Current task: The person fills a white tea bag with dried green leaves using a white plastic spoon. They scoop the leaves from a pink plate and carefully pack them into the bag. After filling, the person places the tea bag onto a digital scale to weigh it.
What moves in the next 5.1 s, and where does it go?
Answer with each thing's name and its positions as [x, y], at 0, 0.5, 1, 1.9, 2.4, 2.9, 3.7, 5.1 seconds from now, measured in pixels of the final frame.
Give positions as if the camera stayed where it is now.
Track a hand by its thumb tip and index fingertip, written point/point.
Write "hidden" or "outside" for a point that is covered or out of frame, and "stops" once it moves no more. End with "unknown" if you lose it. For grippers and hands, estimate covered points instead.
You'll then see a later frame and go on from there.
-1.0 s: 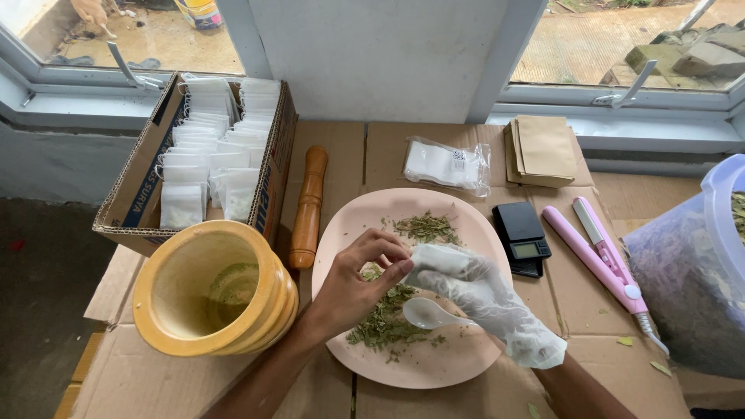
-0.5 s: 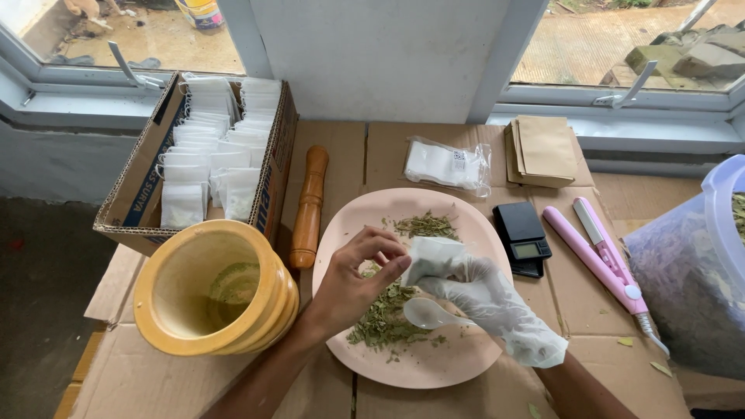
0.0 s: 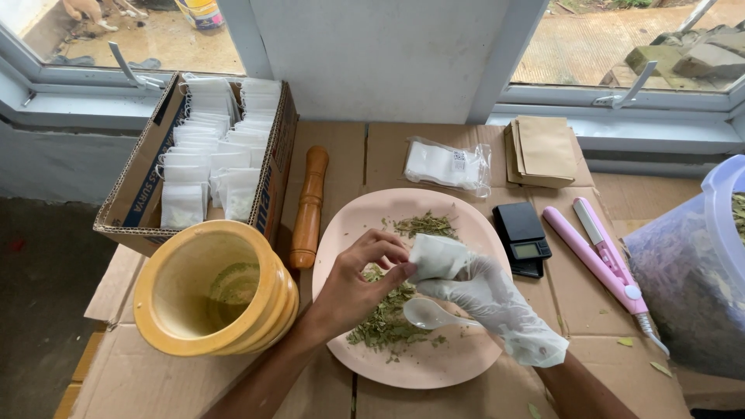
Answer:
filled white tea bag: [436, 257] [432, 247] [434, 251] [419, 244] [424, 251] [438, 265] [524, 219] [555, 200]
left hand: [414, 270]/[412, 264] [415, 267]/[410, 254] [413, 266]/[409, 261] [407, 268]/[410, 259] [406, 272]/[413, 265] [413, 279]/[421, 279] [507, 213]/[501, 195] [544, 270]/[526, 177]
right hand: [409, 282]/[417, 259] [410, 283]/[415, 266] [418, 275]/[420, 265] [542, 244]/[547, 226] [542, 242]/[544, 225] [440, 275]/[446, 231] [539, 191]/[546, 176] [573, 181]/[570, 182]

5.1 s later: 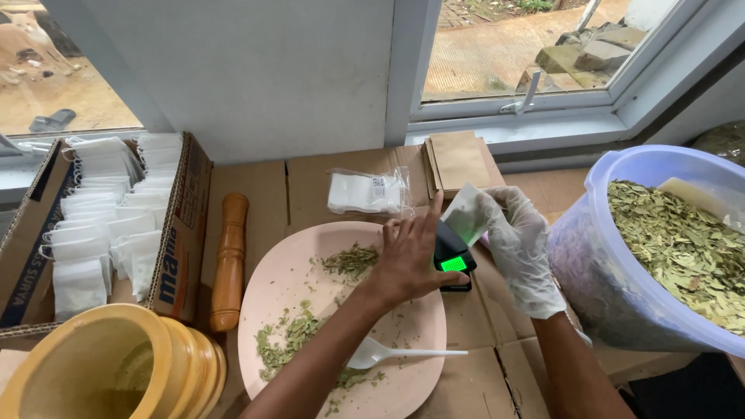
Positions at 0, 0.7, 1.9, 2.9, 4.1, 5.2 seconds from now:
filled white tea bag: [468, 214] [447, 229] [446, 238] [128, 223] hidden hidden
left hand: [469, 284]/[439, 196] [444, 235]/[437, 233] [419, 225]/[413, 209] [115, 228]/[111, 226] [100, 317]/[80, 201] [111, 314]/[82, 203]
right hand: [479, 194]/[479, 195] [440, 221]/[450, 202] [452, 220]/[453, 203] [133, 232]/[128, 210] [121, 250]/[117, 243] [149, 236]/[152, 226]

